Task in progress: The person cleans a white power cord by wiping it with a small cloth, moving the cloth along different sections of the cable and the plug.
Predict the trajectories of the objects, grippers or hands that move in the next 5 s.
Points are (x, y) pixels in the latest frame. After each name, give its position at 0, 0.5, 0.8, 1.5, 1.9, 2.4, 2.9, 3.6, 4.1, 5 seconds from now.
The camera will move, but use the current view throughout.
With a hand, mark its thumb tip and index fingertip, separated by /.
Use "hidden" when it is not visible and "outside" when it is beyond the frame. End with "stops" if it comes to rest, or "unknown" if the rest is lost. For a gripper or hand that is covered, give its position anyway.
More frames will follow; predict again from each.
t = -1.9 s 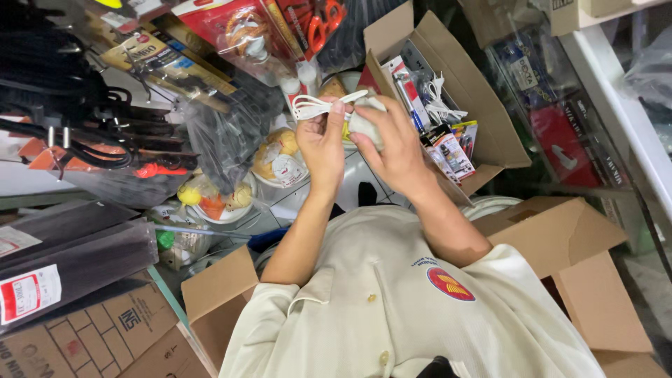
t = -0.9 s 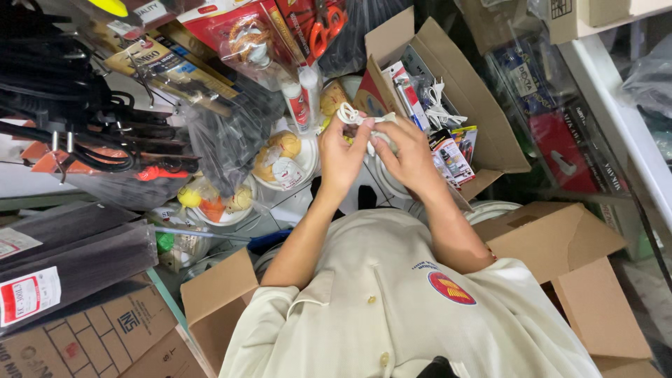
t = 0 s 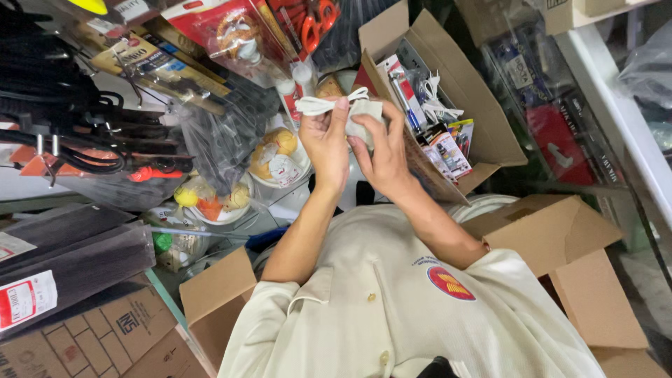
small off-white cloth: (364, 121) (379, 136) (368, 131) (371, 161) (383, 155) (384, 146) (390, 147) (402, 141) (468, 88) hidden
bundled white power cord: (331, 103) (340, 109) (343, 107) (343, 112) (333, 118) (344, 105) (368, 97) (412, 77) outside hidden
left hand: (345, 103)/(341, 102) (347, 106)/(344, 103) (352, 106)/(346, 104) (347, 109)/(346, 99) (334, 115)/(340, 97) (347, 101)/(348, 80) (369, 101)/(368, 94) (407, 79)/(424, 75) (504, 19)/outside unknown
right hand: (357, 139)/(363, 119) (403, 107)/(397, 100) (360, 137)/(368, 121) (383, 120)/(375, 109) (377, 128)/(372, 124) (369, 149)/(371, 120) (384, 125)/(380, 115) (422, 104)/(418, 78) (460, 75)/(497, 42) unknown

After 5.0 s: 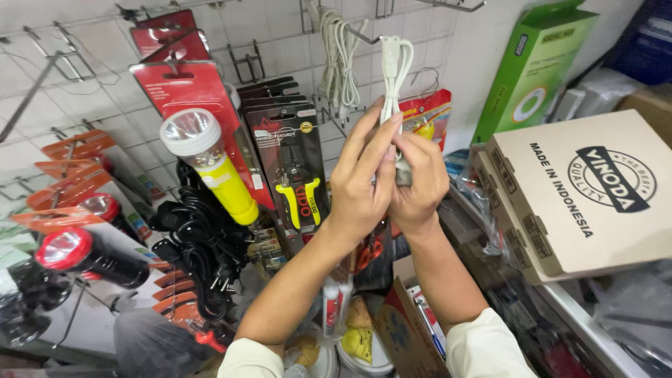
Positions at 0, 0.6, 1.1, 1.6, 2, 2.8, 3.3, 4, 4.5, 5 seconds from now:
small off-white cloth: (402, 168) (400, 153) (428, 257) (442, 306) (457, 352) hidden hidden hidden (443, 315) (447, 324)
bundled white power cord: (393, 84) (361, 77) (361, 77) hidden hidden hidden hidden hidden hidden hidden
bundled white power cord: (467, 355) (467, 355) (467, 355) (467, 355) (467, 355) (467, 355) (456, 345) (460, 334) (435, 320) (447, 336)
bundled white power cord: (456, 338) (456, 338) (456, 338) (456, 338) (456, 338) (456, 338) (456, 338) (446, 336) (436, 335) (420, 311)
left hand: (390, 148)/(394, 116) (400, 187)/(392, 145) (423, 276)/(413, 234) (436, 319)/(432, 280) (451, 375)/(449, 332) (448, 362)/(450, 337) (441, 363)/(443, 340) (433, 363)/(435, 340) (431, 364)/(433, 341) (420, 358)/(420, 338)
right hand: (385, 149)/(399, 134) (385, 152)/(394, 122) (442, 248)/(442, 235) (439, 301)/(437, 284) (450, 353)/(451, 336) (468, 347)/(468, 340) (460, 346)/(466, 339) (468, 332)/(468, 319) (440, 322)/(445, 316) (440, 326)/(445, 321)

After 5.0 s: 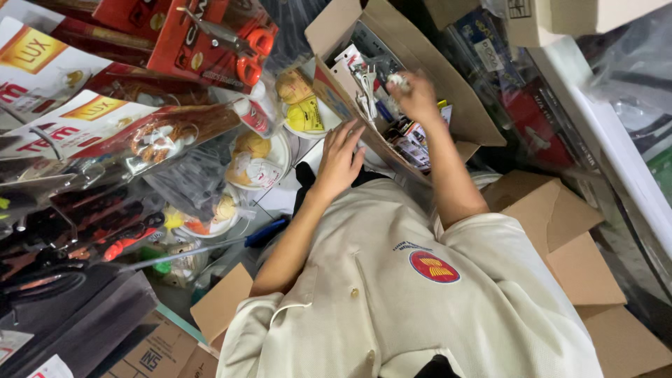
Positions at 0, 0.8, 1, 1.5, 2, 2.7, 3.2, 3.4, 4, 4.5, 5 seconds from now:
small off-white cloth: (397, 81) (350, 105) (358, 98) (413, 80) (367, 104) (361, 118) (347, 126) (353, 109) (363, 108) (369, 126) (367, 121)
bundled white power cord: (395, 80) (326, 126) (317, 138) (312, 133) (332, 134) (299, 134) (287, 137) (285, 139) (289, 142) (287, 140) (288, 136)
left hand: (364, 149)/(363, 126) (347, 128)/(349, 109) (340, 130)/(338, 113) (338, 129)/(329, 103) (352, 136)/(350, 109) (336, 129)/(333, 113) (329, 127)/(328, 115) (327, 129)/(326, 115) (332, 130)/(331, 116) (333, 129)/(330, 113) (334, 127)/(332, 111)
right hand: (388, 86)/(395, 76) (347, 110)/(355, 76) (351, 98)/(360, 74) (428, 68)/(422, 50) (361, 98)/(365, 84) (354, 110)/(350, 98) (342, 124)/(336, 112) (347, 103)/(347, 95) (349, 107)/(350, 103) (356, 122)/(360, 112) (348, 118)/(354, 105)

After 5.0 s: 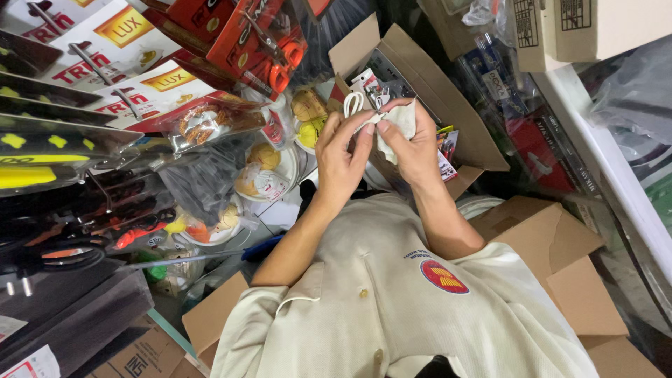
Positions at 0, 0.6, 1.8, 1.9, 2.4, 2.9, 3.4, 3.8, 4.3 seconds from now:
small off-white cloth: (398, 126) (396, 127) (392, 127) (392, 127) (391, 126) (390, 126) (389, 126) (392, 127) (417, 94)
left hand: (369, 128)/(369, 113) (369, 127)/(370, 114) (368, 128)/(368, 119) (367, 129)/(367, 119) (366, 130)/(366, 119) (366, 129)/(365, 118) (365, 129)/(363, 119) (359, 125)/(358, 120) (367, 150)/(330, 99)
right hand: (381, 123)/(387, 111) (380, 125)/(385, 113) (377, 124)/(382, 113) (377, 124)/(383, 112) (377, 126)/(380, 114) (377, 126)/(379, 113) (377, 127)/(379, 113) (403, 110)/(393, 98) (407, 99)/(406, 81)

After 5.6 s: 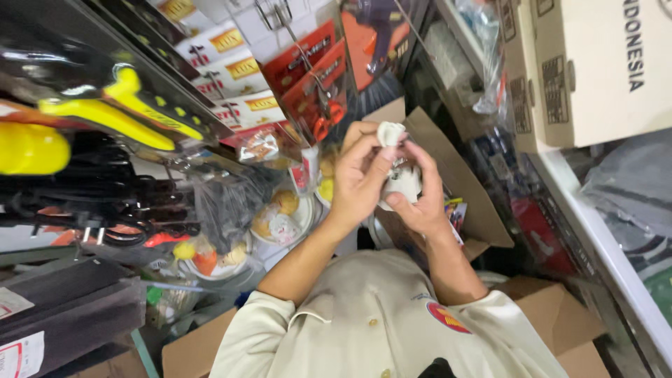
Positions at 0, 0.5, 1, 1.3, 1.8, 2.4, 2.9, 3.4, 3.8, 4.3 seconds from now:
small off-white cloth: (401, 186) (412, 139) outside outside outside outside outside (471, 36) (438, 165) (467, 195)
bundled white power cord: (391, 139) (404, 90) outside hidden hidden hidden hidden hidden hidden hidden
left hand: (390, 150)/(398, 141) (388, 89)/(393, 95) unknown
right hand: (392, 193)/(408, 152) (390, 127)/(418, 91) outside unknown

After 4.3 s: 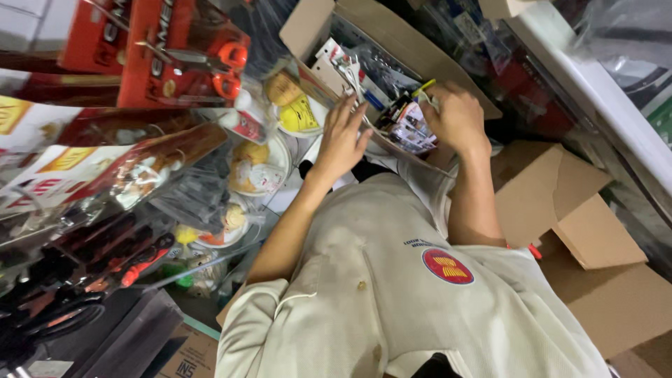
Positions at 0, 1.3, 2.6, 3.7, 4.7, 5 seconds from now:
small off-white cloth: (428, 100) (363, 113) (313, 128) (363, 109) (359, 106) (353, 122)
bundled white power cord: (349, 76) (343, 84) hidden (316, 123) (323, 131) (316, 136)
left hand: (369, 133)/(365, 104) (350, 93)/(354, 80) (316, 135)/(312, 111) (322, 134)/(319, 127) (323, 141)/(317, 134) (314, 146)/(307, 136)
right hand: (423, 108)/(426, 97) (352, 107)/(347, 97) (305, 135)/(306, 109) (348, 110)/(346, 92) (356, 101)/(361, 77) (344, 122)/(340, 103)

